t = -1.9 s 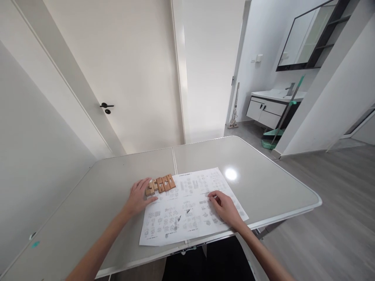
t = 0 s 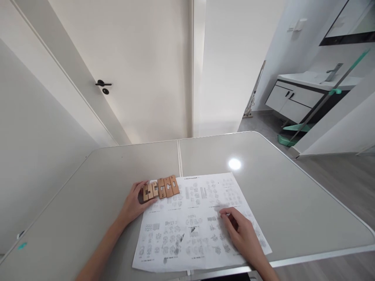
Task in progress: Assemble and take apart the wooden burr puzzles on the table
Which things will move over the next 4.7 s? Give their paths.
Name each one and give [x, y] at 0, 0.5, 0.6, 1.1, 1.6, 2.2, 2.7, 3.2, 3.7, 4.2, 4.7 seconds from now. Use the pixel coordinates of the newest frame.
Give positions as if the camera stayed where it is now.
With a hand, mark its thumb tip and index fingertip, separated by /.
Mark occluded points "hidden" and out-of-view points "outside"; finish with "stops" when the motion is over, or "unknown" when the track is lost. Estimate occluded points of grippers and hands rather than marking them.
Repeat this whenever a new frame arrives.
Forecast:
light wooden notched puzzle piece: [146, 193] [146, 193] [146, 196] [147, 196] [146, 196] [201, 216] [211, 215] [208, 212] [220, 226] [222, 229] [212, 230]
light wooden notched puzzle piece: [151, 190] [151, 190] [150, 193] [151, 193] [151, 193] [206, 214] [217, 214] [216, 211] stops
light wooden notched puzzle piece: [155, 188] [155, 188] [156, 190] [156, 190] [155, 191] [212, 213] [223, 215] [227, 211] [221, 219] [221, 219] [211, 222]
left hand: [154, 198]/[149, 183] [154, 200]/[149, 184] [154, 199]/[149, 184] [155, 200]/[152, 182] [155, 199]/[152, 183] [215, 229]/[211, 200] [221, 233]/[215, 205] [215, 224]/[210, 200] [227, 239]/[223, 207] [232, 246]/[228, 214] [220, 243]/[217, 219]
right hand: [224, 215]/[221, 217] [224, 216]/[221, 219] [224, 216]/[221, 218] [223, 216]/[221, 217] [224, 216]/[221, 218] [229, 218]/[225, 219] [223, 224]/[222, 218] [236, 224]/[228, 215] [232, 225]/[227, 219] [234, 225]/[228, 220] [224, 228]/[216, 222]

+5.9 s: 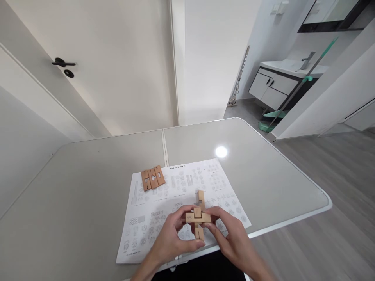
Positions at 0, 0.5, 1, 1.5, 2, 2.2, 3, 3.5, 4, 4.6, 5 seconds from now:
light wooden notched puzzle piece: [199, 226] [198, 229] [197, 232] [196, 248] [204, 264] [190, 245] [187, 258] [209, 254] [219, 256] [219, 257] outside
light wooden notched puzzle piece: [201, 198] [201, 198] [201, 198] [201, 198] [201, 198] [200, 202] [201, 214] [206, 226] [210, 224] [210, 228] [211, 242]
light wooden notched puzzle piece: [198, 218] [198, 220] [196, 222] [195, 237] [204, 254] [188, 235] [184, 244] [203, 246] [214, 245] [213, 251] [208, 270]
left hand: [205, 244]/[201, 210] [203, 249]/[200, 212] [200, 250]/[197, 212] [198, 259]/[195, 219] [204, 262]/[199, 222] [192, 239]/[186, 207] [191, 243]/[182, 209] [204, 242]/[198, 212] [210, 240]/[205, 212] [207, 235]/[209, 213] [214, 257]/[210, 222]
right hand: [208, 223]/[203, 217] [207, 225]/[202, 218] [205, 227]/[199, 221] [204, 235]/[199, 228] [207, 240]/[205, 233] [207, 227]/[206, 216] [204, 223]/[207, 229] [211, 235]/[210, 241] [214, 229]/[213, 234] [212, 236]/[209, 241] [217, 232]/[211, 231]

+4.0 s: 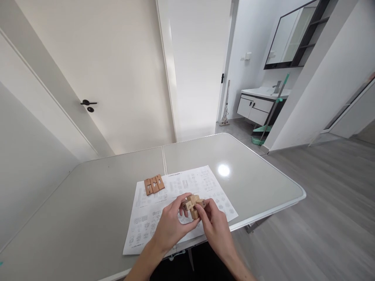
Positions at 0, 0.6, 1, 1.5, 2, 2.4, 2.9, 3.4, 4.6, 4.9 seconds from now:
light wooden notched puzzle piece: [195, 209] [192, 206] [191, 216] [193, 217] [209, 173] [204, 174] stops
light wooden notched puzzle piece: [197, 205] [194, 203] [192, 209] [195, 213] [209, 173] [204, 174] stops
light wooden notched puzzle piece: [192, 203] [189, 203] [184, 209] [188, 213] [209, 173] [204, 174] stops
brown wooden notched puzzle slat: [149, 187] [149, 187] [149, 187] [149, 187] [149, 187] [153, 186] [155, 184] [155, 194] [178, 202] [178, 204]
brown wooden notched puzzle slat: [155, 185] [155, 185] [155, 185] [155, 185] [155, 185] [156, 184] [158, 182] [157, 193] [180, 213] [180, 213]
brown wooden slotted puzzle slat: [160, 182] [160, 182] [160, 182] [160, 182] [160, 182] [160, 182] [162, 181] [163, 192] [199, 207] [191, 203]
left hand: [197, 218]/[193, 196] [194, 213]/[194, 194] [197, 223]/[195, 201] [198, 226]/[198, 200] [161, 194]/[154, 181] [163, 188]/[158, 176] [165, 188]/[161, 173] [167, 201]/[162, 183] [176, 203]/[172, 210] [175, 198]/[172, 214]
right hand: [198, 205]/[199, 213] [196, 209]/[196, 217] [199, 206]/[197, 209] [200, 205]/[201, 220] [214, 170]/[216, 175] [213, 173]/[215, 173] [207, 197]/[206, 194] [206, 199]/[205, 195] [198, 218]/[200, 196] [187, 219]/[193, 191]

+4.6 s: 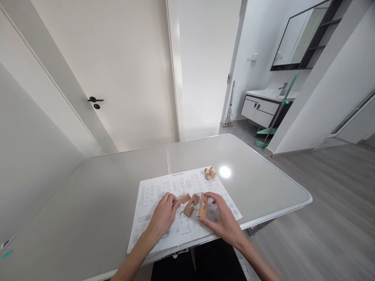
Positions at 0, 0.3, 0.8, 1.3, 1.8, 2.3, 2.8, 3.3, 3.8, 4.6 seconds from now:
brown wooden notched puzzle slat: [183, 200] [185, 202] [189, 203] [198, 202] [196, 209] [191, 209] [181, 188] [174, 187] [177, 189] [176, 194]
brown wooden notched puzzle slat: [191, 205] [191, 205] [191, 205] [191, 205] [191, 205] [191, 205] [191, 205] [203, 193] [199, 193] [164, 197]
brown wooden slotted puzzle slat: [203, 206] [198, 201] [199, 202] [195, 204] [197, 208] [192, 209] [181, 186] [175, 186] [178, 186] [176, 190]
left hand: [181, 200]/[177, 207] [181, 195]/[178, 211] [183, 197]/[179, 212] [192, 197]/[187, 213] [194, 203]/[194, 212] [193, 203]/[187, 213] [179, 188]/[182, 197] [175, 189]/[181, 191] [180, 189]/[185, 191] [182, 190]/[182, 202]
right hand: [202, 216]/[205, 195] [194, 216]/[199, 189] [198, 221]/[199, 189] [195, 228]/[194, 190] [201, 227]/[192, 190] [198, 229]/[189, 192] [196, 213]/[198, 189] [198, 203]/[202, 184] [207, 200]/[203, 183] [195, 195]/[190, 185]

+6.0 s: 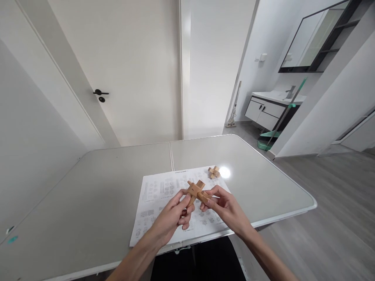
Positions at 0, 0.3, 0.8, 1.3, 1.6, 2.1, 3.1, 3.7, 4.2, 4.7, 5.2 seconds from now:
light wooden notched puzzle piece: [214, 173] [214, 173] [214, 173] [214, 173] [214, 173] [214, 173] [214, 173] [214, 173] [210, 171] [198, 167] [197, 180]
light wooden notched puzzle piece: [214, 173] [214, 173] [214, 173] [214, 173] [214, 173] [214, 173] [214, 173] [214, 173] [210, 171] [199, 166] [196, 178]
light wooden notched puzzle piece: [214, 173] [214, 173] [214, 173] [214, 173] [214, 173] [214, 173] [214, 173] [214, 173] [210, 171] [199, 167] [198, 181]
brown wooden notched puzzle slat: [195, 193] [200, 195] [202, 198] [204, 194] [210, 188] [215, 185] [220, 180] stops
brown wooden notched puzzle slat: [199, 194] [204, 194] [203, 193] [204, 192] [209, 186] [214, 182] [220, 180] stops
brown wooden slotted puzzle slat: [196, 190] [201, 192] [204, 193] [205, 191] [209, 187] [215, 183] [220, 180] stops
left hand: [192, 194]/[196, 193] [196, 195]/[195, 182] [199, 197]/[196, 182] [201, 192]/[205, 182] [203, 189]/[206, 182] [203, 186]/[197, 175] [153, 216]/[153, 214] [152, 218]/[151, 215] [150, 217]/[151, 217] [157, 212]/[158, 211] [201, 189]/[200, 174]
right hand: [206, 199]/[209, 199] [211, 199]/[211, 199] [210, 198]/[211, 199] [212, 197]/[213, 199] [214, 195]/[213, 195] [222, 190]/[221, 192] [218, 211]/[216, 215] [216, 205]/[214, 209] [213, 167]/[215, 172] [204, 165]/[205, 170] [203, 183]/[198, 189]

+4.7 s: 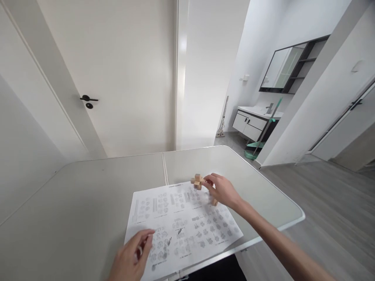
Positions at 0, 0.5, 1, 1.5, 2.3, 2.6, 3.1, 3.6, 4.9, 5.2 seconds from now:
light wooden notched puzzle piece: [198, 183] [202, 199] [201, 211] [198, 210] [195, 217] [178, 212] [173, 207] stops
light wooden notched puzzle piece: [198, 181] [198, 196] [198, 203] [196, 201] [177, 195] [183, 173] [183, 173] [185, 176] [180, 205] [163, 216]
light wooden notched puzzle piece: [198, 182] [201, 199] [198, 208] [193, 207] [180, 198] [183, 174] [183, 174] [189, 178] [187, 220] [182, 204]
left hand: [154, 238]/[155, 236] [206, 210]/[202, 192] [207, 225]/[201, 201] [203, 219]/[197, 201] [204, 231]/[195, 219] [185, 221]/[178, 209] [180, 187]/[176, 174] [189, 174]/[185, 178] [177, 192]/[179, 206] [166, 201]/[155, 215]
right hand: [204, 181]/[205, 185] [208, 203]/[203, 210] [203, 214]/[202, 213] [202, 213]/[202, 216] [198, 208]/[201, 218] [203, 210]/[207, 220] [199, 215]/[202, 225] [203, 204]/[201, 209] [194, 213]/[196, 222] [188, 208]/[188, 209]

